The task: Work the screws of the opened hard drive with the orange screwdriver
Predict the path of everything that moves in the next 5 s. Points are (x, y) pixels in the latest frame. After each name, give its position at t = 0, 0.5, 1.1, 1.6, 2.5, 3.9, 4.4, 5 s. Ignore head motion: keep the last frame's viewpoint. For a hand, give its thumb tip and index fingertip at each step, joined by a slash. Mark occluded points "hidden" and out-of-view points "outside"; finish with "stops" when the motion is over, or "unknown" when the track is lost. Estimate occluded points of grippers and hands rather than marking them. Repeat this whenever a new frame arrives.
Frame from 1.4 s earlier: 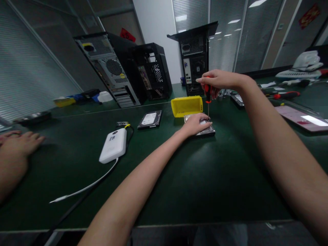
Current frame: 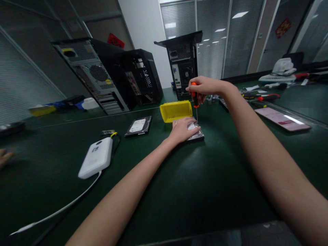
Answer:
right hand: (187, 91)/(190, 93) (187, 91)/(188, 93) (187, 96)/(191, 92) (195, 89)/(192, 94) (185, 95)/(187, 95) (187, 91)/(191, 96) (190, 88)/(186, 94) (188, 92)/(191, 95)

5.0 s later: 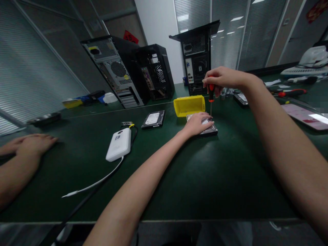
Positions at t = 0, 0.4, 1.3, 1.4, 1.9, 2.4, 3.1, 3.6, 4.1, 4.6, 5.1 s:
right hand: (203, 83)/(205, 87) (200, 83)/(206, 88) (201, 84)/(203, 89) (201, 84)/(203, 89) (200, 82)/(202, 89) (203, 82)/(204, 88) (202, 86)/(199, 87) (202, 81)/(204, 89) (204, 85)/(203, 87) (202, 86)/(208, 89) (206, 81)/(208, 86)

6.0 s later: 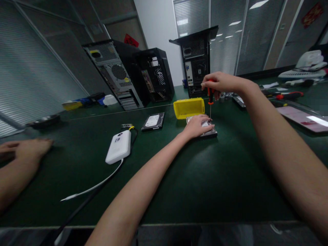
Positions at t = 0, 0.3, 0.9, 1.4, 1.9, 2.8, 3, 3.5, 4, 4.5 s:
right hand: (202, 87)/(203, 90) (206, 83)/(205, 92) (201, 86)/(207, 91) (202, 80)/(207, 90) (203, 85)/(202, 92) (201, 86)/(207, 92) (207, 82)/(208, 93) (202, 85)/(202, 91) (201, 86)/(205, 91) (207, 81)/(204, 88)

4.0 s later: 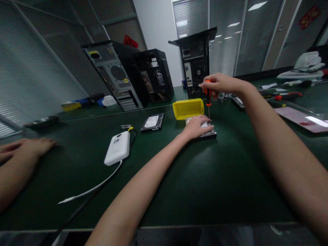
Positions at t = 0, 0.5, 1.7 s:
right hand: (200, 87)/(204, 92) (206, 82)/(203, 89) (201, 85)/(199, 91)

